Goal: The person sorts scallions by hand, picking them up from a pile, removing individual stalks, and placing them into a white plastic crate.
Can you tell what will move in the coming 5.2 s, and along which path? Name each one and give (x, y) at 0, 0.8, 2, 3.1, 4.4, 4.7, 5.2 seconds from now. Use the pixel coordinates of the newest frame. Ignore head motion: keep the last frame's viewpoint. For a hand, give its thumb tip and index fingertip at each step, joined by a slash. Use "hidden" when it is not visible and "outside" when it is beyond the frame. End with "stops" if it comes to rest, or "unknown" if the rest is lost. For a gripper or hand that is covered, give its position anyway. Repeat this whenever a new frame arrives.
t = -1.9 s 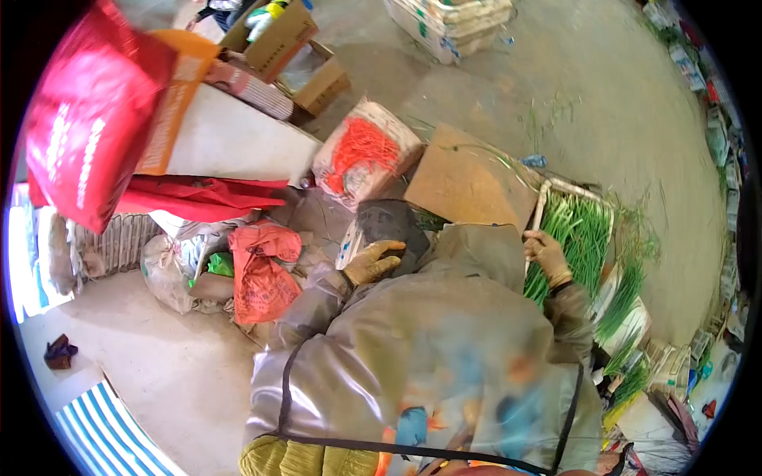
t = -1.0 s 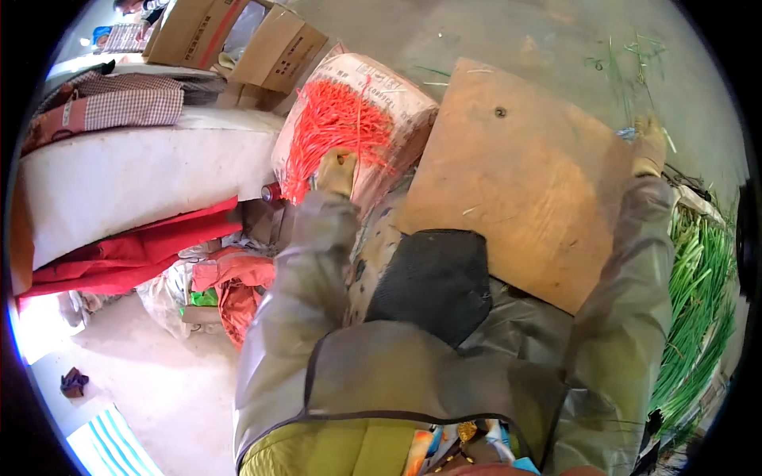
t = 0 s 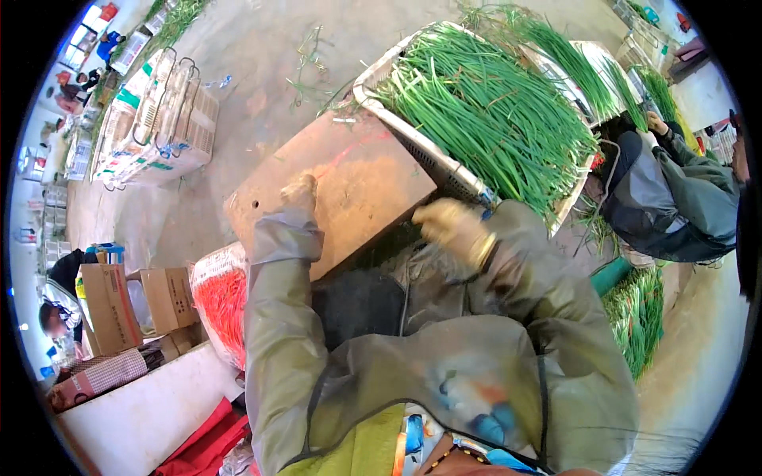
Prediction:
red plastic tie string: (333, 161) (315, 160) (306, 176) stops
bunch of scallions: (426, 113) (422, 113) (556, 97) (411, 194) (386, 346) (354, 342) (351, 375)
left hand: (309, 182)/(309, 180) (324, 172)/(311, 149) (475, 139)/(473, 130) (431, 214)/(442, 204) (368, 387)/(371, 343) (356, 395)/(376, 362) (341, 401)/(369, 358)
right hand: (427, 227)/(421, 216) (439, 135)/(444, 115) (546, 46)/(545, 39) (443, 278)/(465, 211) (413, 207)/(400, 213) (526, 165)/(514, 164) (401, 309)/(391, 308)

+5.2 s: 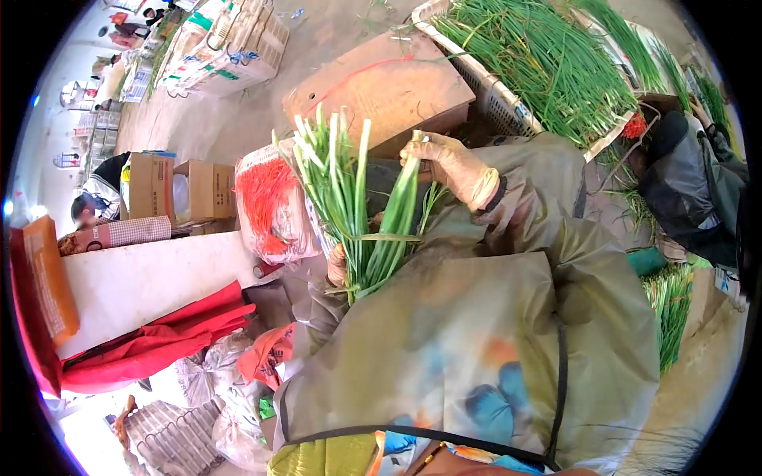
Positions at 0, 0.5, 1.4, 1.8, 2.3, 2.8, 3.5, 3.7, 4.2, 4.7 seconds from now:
bunch of scallions: (355, 214) (332, 199) (348, 189) (329, 204) (333, 212) (350, 197) (334, 204) (359, 179) (277, 204) (331, 187)
left hand: (339, 249)/(380, 222) (339, 241)/(359, 223) (348, 256)/(368, 227) (339, 260)/(353, 234) (336, 254)/(347, 204) (369, 231)/(364, 207) (351, 235)/(354, 217) (367, 232)/(371, 209) (313, 237)/(322, 219) (323, 221)/(360, 194)
right hand: (412, 147)/(405, 152) (433, 78)/(428, 79) (393, 126)/(400, 121) (480, 83)/(482, 75) (378, 124)/(373, 124) (369, 149)/(374, 145) (434, 94)/(440, 91) (381, 133)/(383, 131) outside (383, 118)/(388, 111)

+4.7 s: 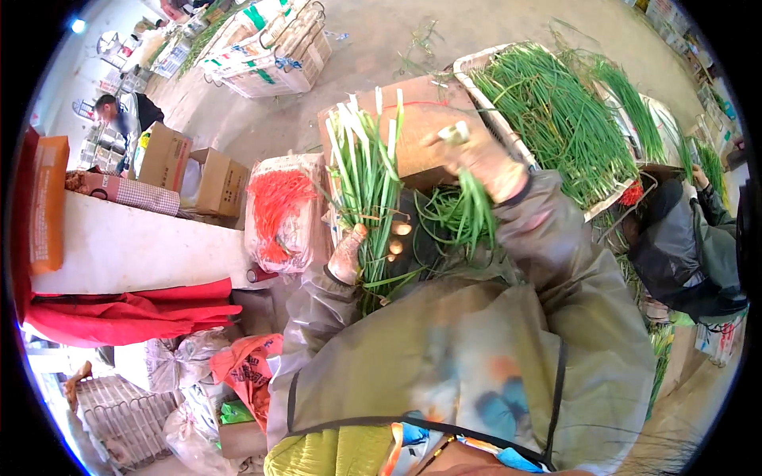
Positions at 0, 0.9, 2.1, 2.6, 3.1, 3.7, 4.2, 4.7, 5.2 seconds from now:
bunch of scallions: (375, 196) (361, 220) (436, 205) (429, 202) (572, 145) (594, 163) (508, 201) (442, 204) (439, 201)
left hand: (364, 224)/(396, 211) (357, 274)/(373, 243) (396, 252)/(397, 228) (386, 247)/(388, 218) (396, 248)/(400, 223) (402, 248)/(402, 218) (333, 257)/(341, 222) (343, 274)/(353, 238) (339, 278)/(347, 248)
right hand: (438, 147)/(440, 143) (511, 125)/(513, 126) (512, 123)/(510, 122) (463, 116)/(458, 113) (616, 53)/(605, 50) (669, 76)/(652, 60) (494, 122)/(485, 118) (441, 99)/(429, 99) (393, 165)/(398, 158)

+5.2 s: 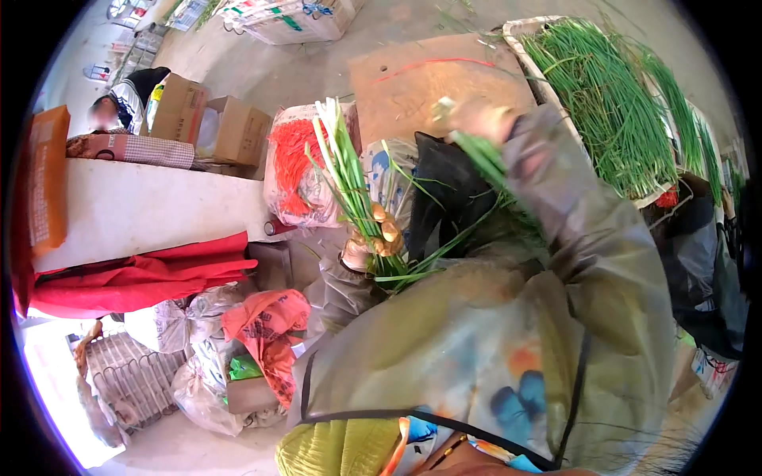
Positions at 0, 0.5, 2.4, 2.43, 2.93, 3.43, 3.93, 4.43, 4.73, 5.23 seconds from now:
bunch of scallions: (482, 173) (450, 170) (474, 174) (477, 175) (472, 175) (494, 175) (504, 178) (503, 180) (527, 181) (501, 183)
left hand: (368, 248)/(379, 215) (389, 223)/(411, 189) (487, 191)/(472, 158) (490, 192)/(474, 159) (464, 165)/(452, 148) (451, 157)/(449, 145) (465, 167)/(458, 151) (452, 152)/(459, 150) (449, 151)/(449, 145) (458, 157)/(457, 160)
right hand: (434, 127)/(438, 119) (459, 107)/(461, 105) (472, 130)/(474, 136) (471, 129)/(471, 135) (470, 140)/(476, 126) (483, 116)/(482, 114) (499, 126)/(501, 112) (496, 133)/(495, 123) (548, 113)/(546, 101) (490, 135)/(490, 122)

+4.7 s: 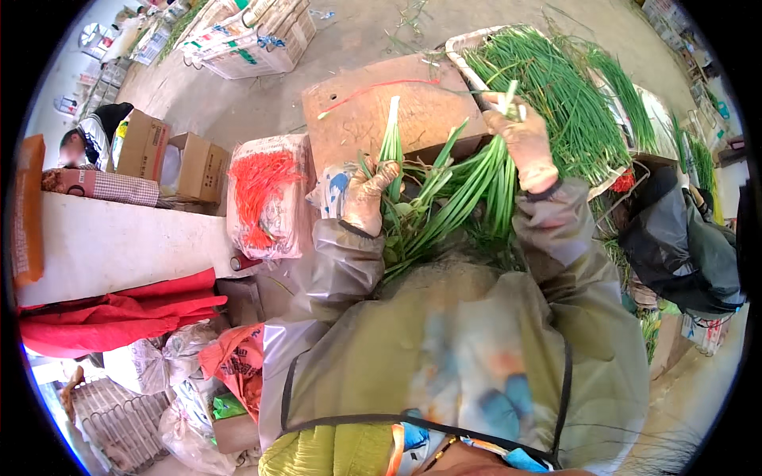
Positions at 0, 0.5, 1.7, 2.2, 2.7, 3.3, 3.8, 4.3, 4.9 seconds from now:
bunch of scallions: (470, 184) (449, 192) (617, 113) (657, 104) (545, 186) (486, 169) (456, 202) (465, 226) (321, 77)
left hand: (393, 168)/(393, 162) (402, 172)/(401, 175) (420, 186)/(419, 171) (402, 172)/(412, 164) (481, 98)/(492, 97) (463, 84)/(463, 51) (464, 146)/(481, 129) (466, 155)/(479, 144) (168, 84)/(160, 75)
right hand: (484, 118)/(481, 106) (431, 147)/(431, 135) unknown

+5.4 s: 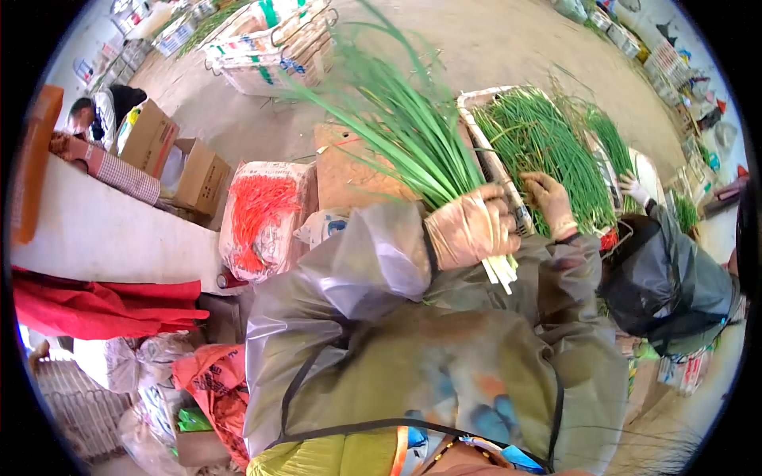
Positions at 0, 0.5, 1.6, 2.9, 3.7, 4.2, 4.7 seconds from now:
bunch of scallions: (429, 155) (486, 193) (378, 149) (383, 161) stops
thick bunch of scallions: hidden hidden (496, 140) (510, 148) (549, 160) (622, 177) (597, 163)
left hand: (485, 206)/(487, 210) (543, 283)/(538, 276) (339, 167)/(342, 165) (514, 135)/(500, 122) (548, 135)/(548, 123) (516, 170)/(526, 154) (584, 196)/(579, 133)
right hand: (532, 182)/(524, 179) (534, 153)/(516, 144) (380, 163)/(396, 144) (521, 151)/(540, 133) (557, 135)/(558, 126) (689, 160)/(684, 154) (619, 122)/(615, 102)

